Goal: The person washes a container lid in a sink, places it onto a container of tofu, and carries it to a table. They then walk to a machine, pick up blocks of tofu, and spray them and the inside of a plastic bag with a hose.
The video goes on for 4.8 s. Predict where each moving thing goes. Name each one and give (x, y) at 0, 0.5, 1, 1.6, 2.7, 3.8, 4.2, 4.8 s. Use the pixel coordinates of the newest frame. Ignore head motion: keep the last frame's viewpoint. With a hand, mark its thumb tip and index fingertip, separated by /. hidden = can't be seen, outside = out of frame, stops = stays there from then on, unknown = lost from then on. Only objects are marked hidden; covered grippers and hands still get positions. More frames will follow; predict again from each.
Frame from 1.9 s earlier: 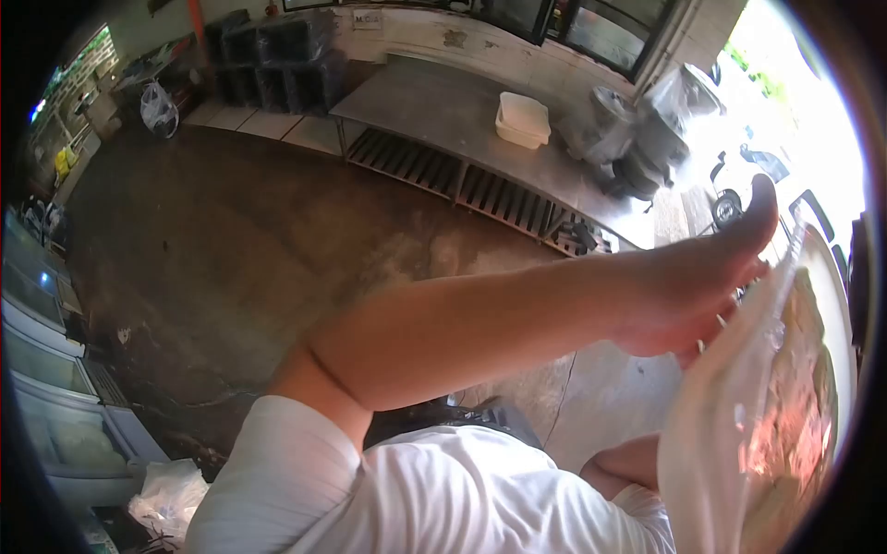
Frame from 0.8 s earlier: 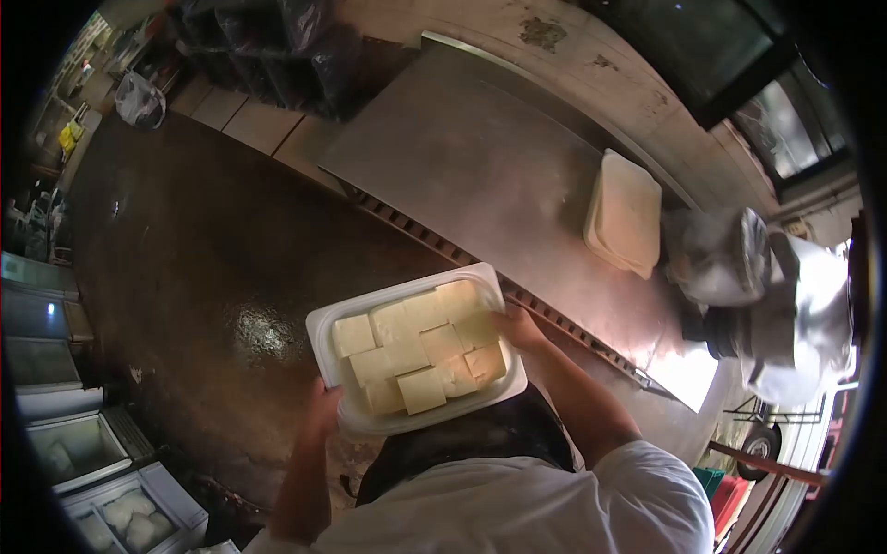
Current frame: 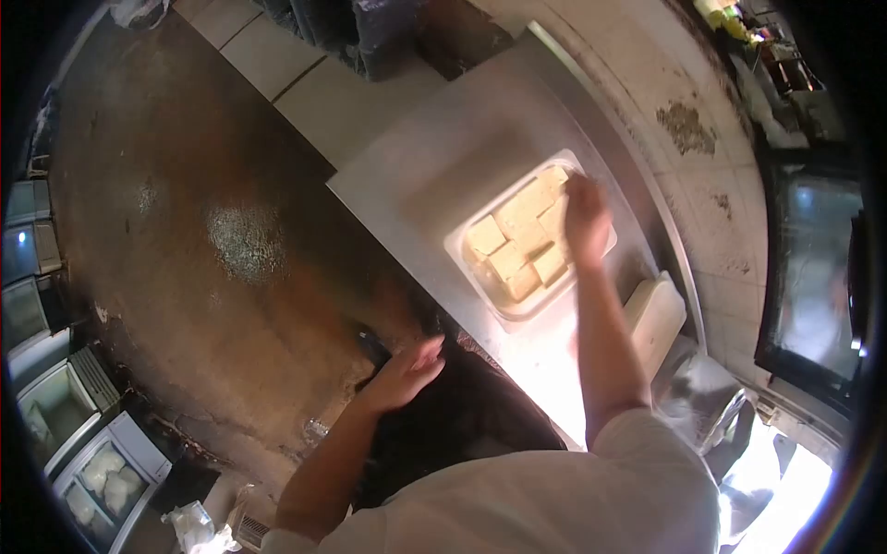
plastic container of tofu: (529, 238) (493, 192) hidden hidden hidden hidden hidden hidden
left hand: (436, 359)/(436, 337) (222, 414)/(217, 404) (119, 220)/(128, 226) (79, 178)/(83, 186) unknown
right hand: (564, 190)/(561, 183) (366, 196)/(372, 202) (249, 115)/(265, 114) (122, 39)/(131, 37) unknown

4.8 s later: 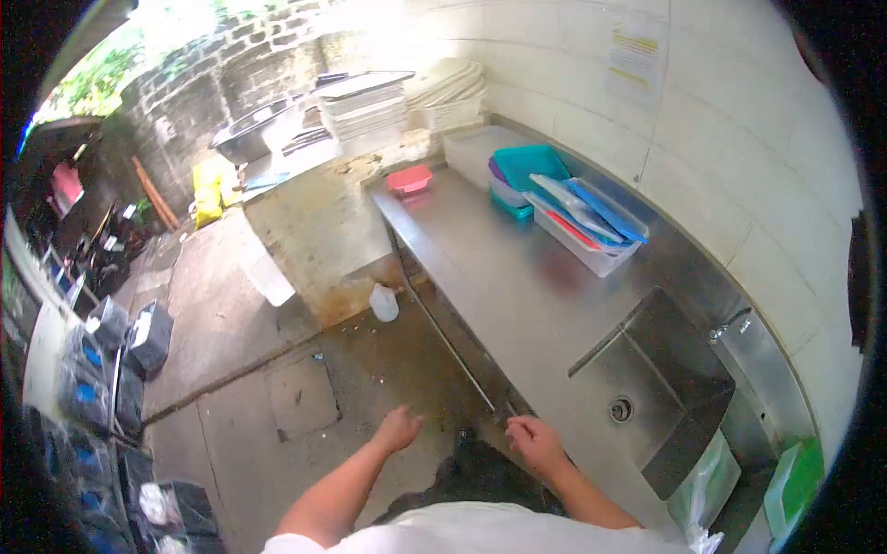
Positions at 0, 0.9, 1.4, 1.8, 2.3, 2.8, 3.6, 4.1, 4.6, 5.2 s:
translucent white lid with center hole: (446, 78) (434, 58) (471, 47) (574, 327) (662, 428) (687, 387) (686, 386) (706, 356) (686, 364) (706, 417)
left hand: (416, 412)/(399, 403) (427, 89)/(424, 86) (464, 87)/(466, 82) (529, 300)/(538, 298) (704, 345)/(720, 334) (696, 347)/(697, 327) (660, 357)/(658, 329) (639, 386)/(663, 384) (714, 382)/(725, 359) (703, 304)/(696, 316)
right hand: (512, 427)/(509, 422) (483, 255)/(491, 264) (505, 277)/(512, 286) (583, 445)/(589, 444) (653, 491)/(656, 486) (699, 445)/(689, 438) (702, 447)/(690, 435) (718, 396)/(698, 388) (697, 409)/(685, 404) (694, 479)/(678, 466)

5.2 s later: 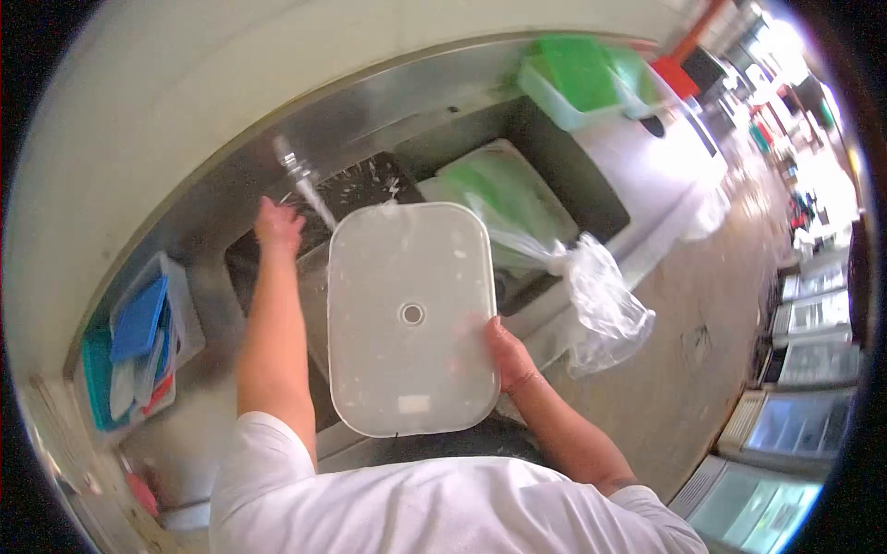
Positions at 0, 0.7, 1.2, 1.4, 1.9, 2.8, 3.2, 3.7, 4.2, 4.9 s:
translucent white lid with center hole: (412, 317) (748, 330) (744, 307) (779, 293) (779, 282) (791, 209) (782, 212) (776, 190) (775, 167) (769, 137)
chrome faucet handle: (284, 197) (764, 306) hidden hidden hidden hidden hidden hidden hidden hidden
left hand: (263, 193)/(279, 197) (747, 304)/(739, 322) (730, 283)/(725, 293) (772, 276)/(767, 282) (785, 270)/(785, 272) (783, 191)/(781, 193) (754, 186)/(748, 183) (749, 173)/(745, 173) (757, 137)/(755, 138) (750, 135)/(748, 135)
right hand: (495, 314)/(465, 317) (742, 370)/(729, 354) (753, 334)/(748, 333) (779, 327)/(775, 324) (783, 316)/(777, 309) (801, 229)/(797, 226) (786, 218)/(785, 218) (781, 194)/(780, 195) (781, 174)/(781, 175) (774, 142)/(774, 142)

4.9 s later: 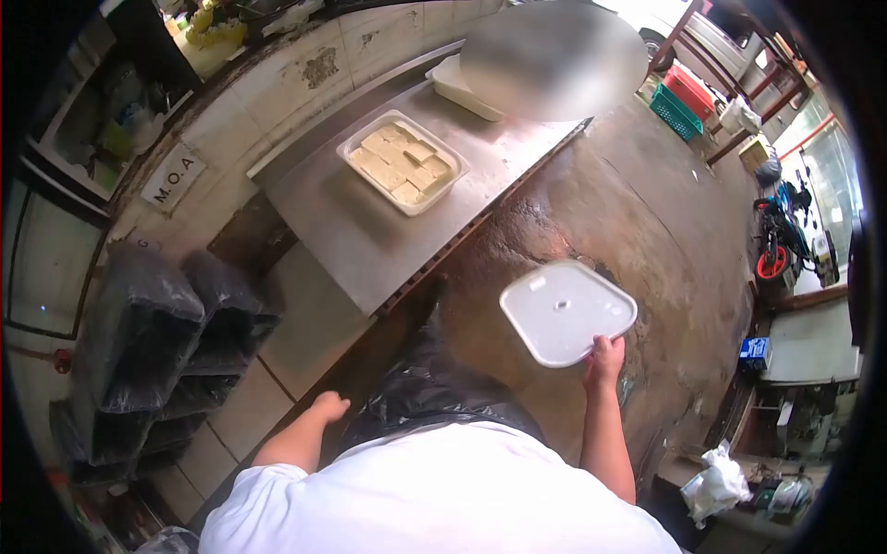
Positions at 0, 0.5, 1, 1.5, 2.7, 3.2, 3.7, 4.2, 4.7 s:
plastic container of tofu: (403, 163) (398, 148) (397, 147) (397, 147) (397, 147) (404, 146) (466, 85) (544, 112) hidden
translucent white lid with center hole: (565, 310) (516, 153) (414, 105) (394, 123) (392, 127) (405, 121) (471, 77) (543, 108) hidden
left hand: (348, 399)/(338, 402) (431, 171)/(423, 164) (363, 144)/(380, 153) (404, 149)/(397, 144) (402, 155)/(399, 156) (392, 175)/(381, 183) (456, 115)/(443, 115) (575, 235)/(562, 232) (706, 264)/(700, 262)
right hand: (598, 335)/(603, 328) (565, 180)/(568, 172) (463, 150)/(463, 149) (446, 154)/(455, 140) (441, 174)/(445, 161) (524, 210)/(530, 216) (614, 300)/(614, 307) (661, 382)/(658, 387) (712, 395)/(707, 400)

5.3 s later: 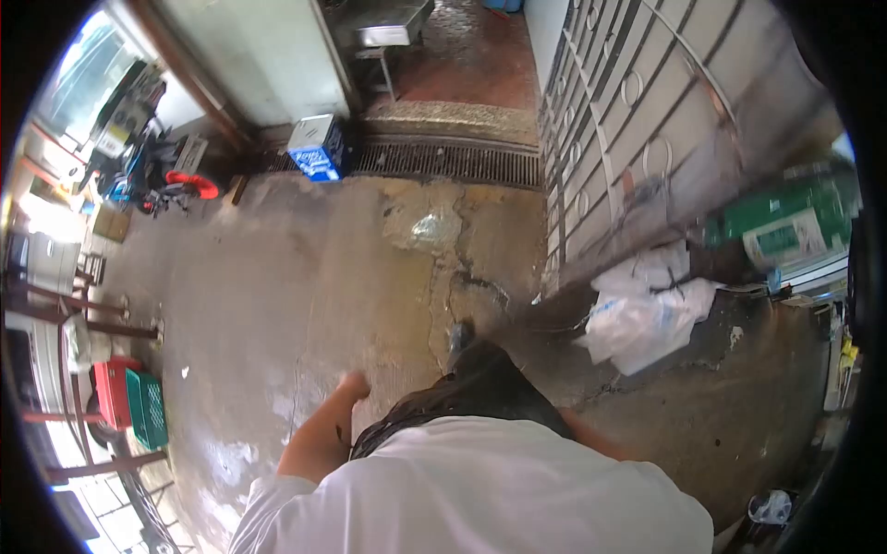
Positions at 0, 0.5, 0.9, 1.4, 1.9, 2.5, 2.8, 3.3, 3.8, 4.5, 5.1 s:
left hand: (361, 390)/(357, 389) (349, 281)/(342, 292) (412, 56)/(406, 63) (432, 14)/(429, 22) outside outside outside outside outside outside outside
right hand: (545, 407)/(546, 409) (521, 172)/(523, 177) (530, 101)/(533, 109) (530, 36)/(535, 45) outside outside outside outside outside outside outside

